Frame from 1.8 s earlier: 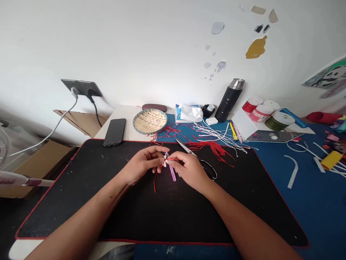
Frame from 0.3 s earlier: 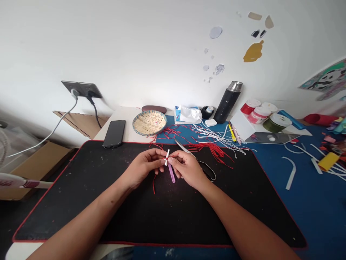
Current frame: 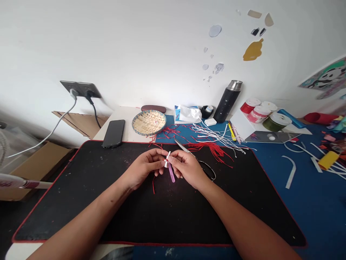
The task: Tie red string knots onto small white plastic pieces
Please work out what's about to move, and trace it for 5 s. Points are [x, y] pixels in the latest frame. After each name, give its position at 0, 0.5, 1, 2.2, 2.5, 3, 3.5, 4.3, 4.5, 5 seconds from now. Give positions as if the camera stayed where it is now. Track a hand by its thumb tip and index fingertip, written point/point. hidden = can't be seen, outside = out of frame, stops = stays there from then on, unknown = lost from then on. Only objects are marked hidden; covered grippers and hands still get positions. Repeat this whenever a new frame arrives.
left hand: [169, 163]/[169, 156] [169, 160]/[166, 162] [167, 156]/[164, 156] [168, 156]/[164, 158] [168, 157]/[165, 157] [167, 158]/[164, 162] [168, 159]/[165, 164] [168, 157]/[166, 159] [170, 162]/[167, 158] [169, 161]/[166, 156]

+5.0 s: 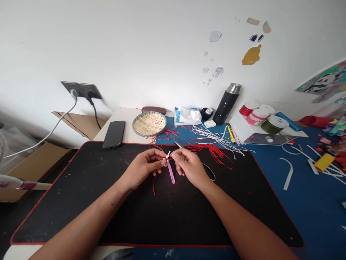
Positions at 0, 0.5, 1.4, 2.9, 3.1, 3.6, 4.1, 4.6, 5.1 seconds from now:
pink tweezers: [171, 173] [171, 173] [171, 173] [171, 173] [171, 173] [171, 171] [167, 164] [170, 160] [172, 157]
small white plastic piece with red string: [167, 157] [168, 160] [169, 161] [167, 156] [168, 157] [159, 150] [158, 149] [158, 148] [160, 150]
left hand: [169, 162]/[166, 157] [171, 165]/[168, 159] [171, 165]/[169, 161] [171, 160]/[167, 158] [172, 163]/[170, 158] [163, 153]/[160, 151] [163, 152]/[160, 150] [163, 152]/[160, 151] [165, 154]/[163, 153]
right hand: [172, 153]/[172, 158] [168, 158]/[170, 162] [169, 157]/[171, 162] [168, 157]/[169, 159] [169, 157]/[169, 161] [164, 166]/[169, 161] [168, 166]/[170, 167] [167, 162]/[170, 162] [172, 154]/[168, 161]

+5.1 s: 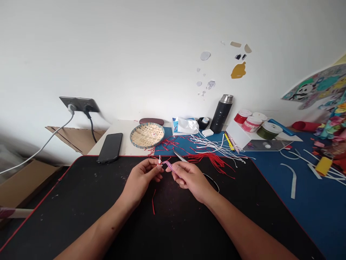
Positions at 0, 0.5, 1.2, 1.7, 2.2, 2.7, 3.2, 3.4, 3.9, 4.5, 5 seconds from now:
pink tweezers: [172, 168] [171, 168] [171, 167] [171, 169] [171, 171] [173, 183] [171, 186] [174, 185] [169, 172] [169, 172] [171, 170]
right hand: [172, 164]/[168, 173] [171, 168]/[168, 171] [173, 168]/[169, 169] [172, 170]/[169, 170] [171, 171]/[171, 174] [167, 174]/[164, 179] [164, 172]/[161, 180] [166, 173]/[165, 183] [171, 174]/[170, 174] [170, 174]/[169, 175] [170, 173]/[170, 178]

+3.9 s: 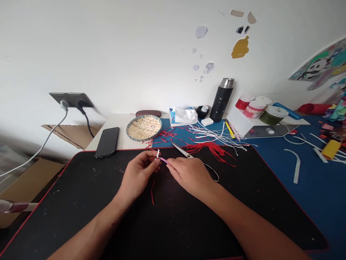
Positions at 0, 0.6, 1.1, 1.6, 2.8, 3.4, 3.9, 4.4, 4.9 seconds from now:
pink tweezers: [167, 163] [167, 164] [168, 161] [174, 156] [175, 155] [173, 157] stops
small white plastic piece with red string: [158, 155] [159, 156] [154, 152] [162, 159] [165, 165] stops
left hand: [163, 159]/[161, 156] [165, 162]/[162, 158] [159, 156]/[157, 152] [165, 165]/[161, 158] [170, 166]/[168, 170] [169, 164]/[167, 161] [166, 163]/[165, 159] [163, 163]/[164, 164] [168, 163]/[164, 170]
right hand: [168, 165]/[168, 166] [168, 165]/[167, 166] [167, 164]/[168, 170] [167, 158]/[168, 158] [167, 158]/[166, 161] [166, 160]/[168, 166] stops

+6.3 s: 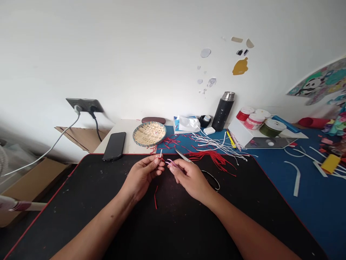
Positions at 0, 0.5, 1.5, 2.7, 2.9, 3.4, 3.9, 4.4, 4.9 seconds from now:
pink tweezers: [172, 165] [172, 165] [171, 166] [172, 167] [172, 167] [172, 168] [175, 185] [172, 169] [172, 168]
small white plastic piece with red string: [161, 155] [164, 158] [166, 160] [167, 161] stops
left hand: [162, 160]/[161, 159] [166, 162]/[165, 165] [169, 163]/[167, 167] [169, 165]/[169, 166] [170, 165]/[169, 164] [170, 165]/[170, 163] [168, 167]/[170, 164] [170, 165]/[169, 164] [171, 165]/[169, 164]
right hand: [170, 166]/[169, 173] [171, 166]/[168, 171] [171, 168]/[170, 173] [172, 169]/[172, 174] [172, 169]/[173, 173] [171, 170]/[173, 179] [167, 169]/[164, 181] [171, 171]/[174, 182] [171, 171]/[173, 182]

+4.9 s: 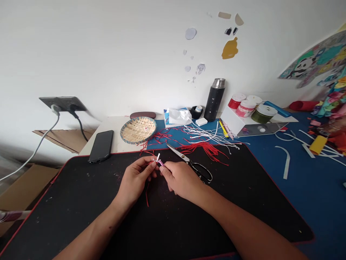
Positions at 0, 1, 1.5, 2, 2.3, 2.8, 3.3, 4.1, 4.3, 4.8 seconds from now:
right hand: [161, 168]/[164, 179] [162, 166]/[167, 170] [159, 168]/[157, 179] [157, 167]/[156, 178] [162, 166]/[165, 173] [161, 166]/[164, 173] [161, 167]/[164, 173] [160, 167]/[164, 172] [160, 168]/[164, 173] [160, 169]/[165, 176]

